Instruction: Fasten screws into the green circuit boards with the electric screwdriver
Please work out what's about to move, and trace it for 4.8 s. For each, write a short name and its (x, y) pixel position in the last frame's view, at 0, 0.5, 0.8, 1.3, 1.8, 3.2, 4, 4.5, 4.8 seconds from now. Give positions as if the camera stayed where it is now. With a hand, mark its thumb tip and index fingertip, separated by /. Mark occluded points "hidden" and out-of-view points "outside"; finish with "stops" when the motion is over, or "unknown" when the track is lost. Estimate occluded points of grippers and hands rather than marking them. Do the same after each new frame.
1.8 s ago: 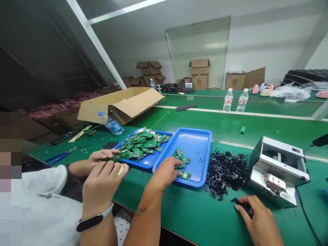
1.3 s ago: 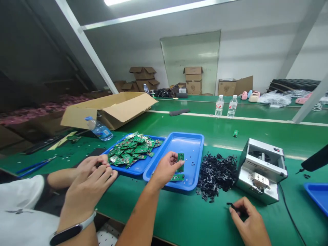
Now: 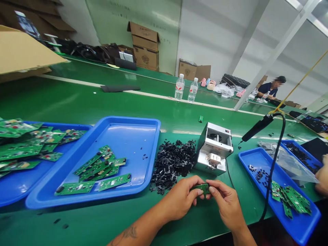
black electric screwdriver: (257, 128) (257, 128) (250, 117) hidden hidden hidden hidden hidden hidden
small green circuit board: (202, 189) (199, 165) stops
left hand: (202, 191)/(207, 194) (205, 166)/(202, 170) (204, 165)/(202, 169) (203, 165)/(203, 169) (204, 164)/(203, 171) stops
right hand: (210, 188)/(205, 182) (239, 135)/(261, 136) (233, 124)/(240, 123) (240, 147)/(260, 133) (219, 147)/(231, 137) (212, 149)/(225, 140) (219, 146)/(231, 140) (219, 141)/(246, 130) (215, 141)/(239, 129)

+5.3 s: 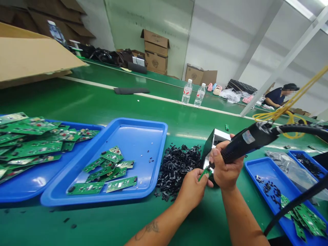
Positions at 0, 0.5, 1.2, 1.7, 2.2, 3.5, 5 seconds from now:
black electric screwdriver: (244, 143) (302, 183) (279, 140) stops
small green circuit board: (206, 173) (199, 163) (236, 135) stops
small green circuit board: hidden hidden (125, 168) (132, 175) (199, 165) (206, 185) (208, 192)
left hand: (209, 173)/(209, 180) (199, 160)/(197, 160) (120, 182)/(128, 170) (131, 179)/(133, 173) (205, 167)/(199, 166) (209, 187)/(209, 184) (209, 196)/(214, 185)
right hand: (213, 149)/(227, 140) (247, 178)/(276, 170) (190, 184)/(192, 185) (195, 190)/(202, 197) (203, 186)/(200, 181) (214, 184)/(212, 177) (214, 192)/(210, 185)

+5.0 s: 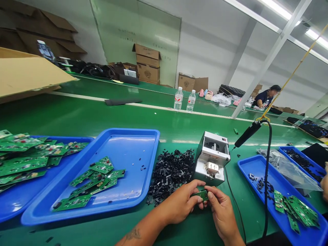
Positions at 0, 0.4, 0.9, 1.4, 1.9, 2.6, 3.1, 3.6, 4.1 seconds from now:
black electric screwdriver: (247, 135) (247, 135) (247, 135) (248, 136) (245, 155) (228, 152) (220, 148) (237, 153) (245, 152)
small green circuit board: (202, 195) (201, 197) (198, 175) stops
left hand: (202, 199)/(208, 187) (202, 199)/(208, 190) (201, 178)/(201, 180) (202, 176)/(201, 181) (204, 173)/(203, 179) (204, 173)/(203, 180) (204, 173)/(203, 180) stops
right hand: (208, 194)/(204, 188) (208, 195)/(204, 189) (238, 157)/(251, 151) (239, 135)/(245, 136) (228, 158)/(252, 142) (225, 156)/(250, 143) (214, 154)/(232, 141) (220, 156)/(241, 142) (225, 154)/(250, 141)

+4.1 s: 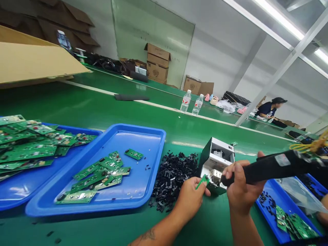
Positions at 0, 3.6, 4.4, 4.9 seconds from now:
black electric screwdriver: (269, 167) (254, 148) stops
small green circuit board: (203, 181) (198, 131) stops
small green circuit board: hidden (192, 162) (192, 176) (197, 181)
left hand: (207, 182)/(206, 188) (193, 160)/(190, 155) (201, 182)/(192, 178) (205, 187)/(196, 183)
right hand: (237, 165)/(262, 154) (207, 214)/(207, 205) (190, 202)/(194, 201) outside/(193, 237)

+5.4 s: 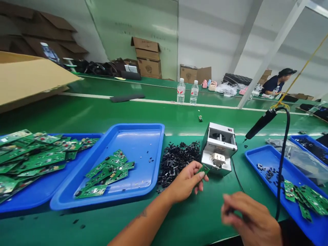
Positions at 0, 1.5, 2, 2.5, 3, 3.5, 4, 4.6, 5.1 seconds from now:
black electric screwdriver: (260, 124) (260, 124) (260, 124) (268, 131) (256, 141) (252, 146) (244, 145) (238, 145) (242, 139)
small green circuit board: (203, 170) (211, 190) (206, 167) stops
left hand: (208, 173)/(204, 173) (210, 192)/(215, 194) (211, 168)/(208, 171) (209, 167)/(208, 171) (209, 166)/(208, 171) stops

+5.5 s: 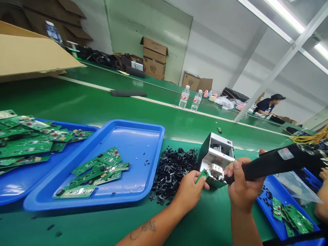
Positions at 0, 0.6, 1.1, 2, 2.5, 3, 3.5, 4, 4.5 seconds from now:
black electric screwdriver: (269, 163) (255, 157) (243, 153) (264, 166) (271, 171) (271, 173) (280, 176) (276, 190) (250, 178)
small green circuit board: (202, 176) (202, 176) (202, 176) (200, 179) (209, 189) (204, 183) (199, 178) (218, 135) (187, 126)
left hand: (207, 175)/(205, 180) (208, 176)/(206, 180) (207, 177)/(205, 181) (209, 185)/(206, 181) (208, 191)/(211, 191) unknown
right hand: (236, 162)/(264, 152) (224, 154)/(252, 145) (212, 157)/(224, 148) (234, 164)/(258, 155) (238, 170)/(259, 160) (239, 170)/(259, 160) (250, 174)/(272, 162) (248, 187)/(262, 172) (234, 178)/(239, 175)

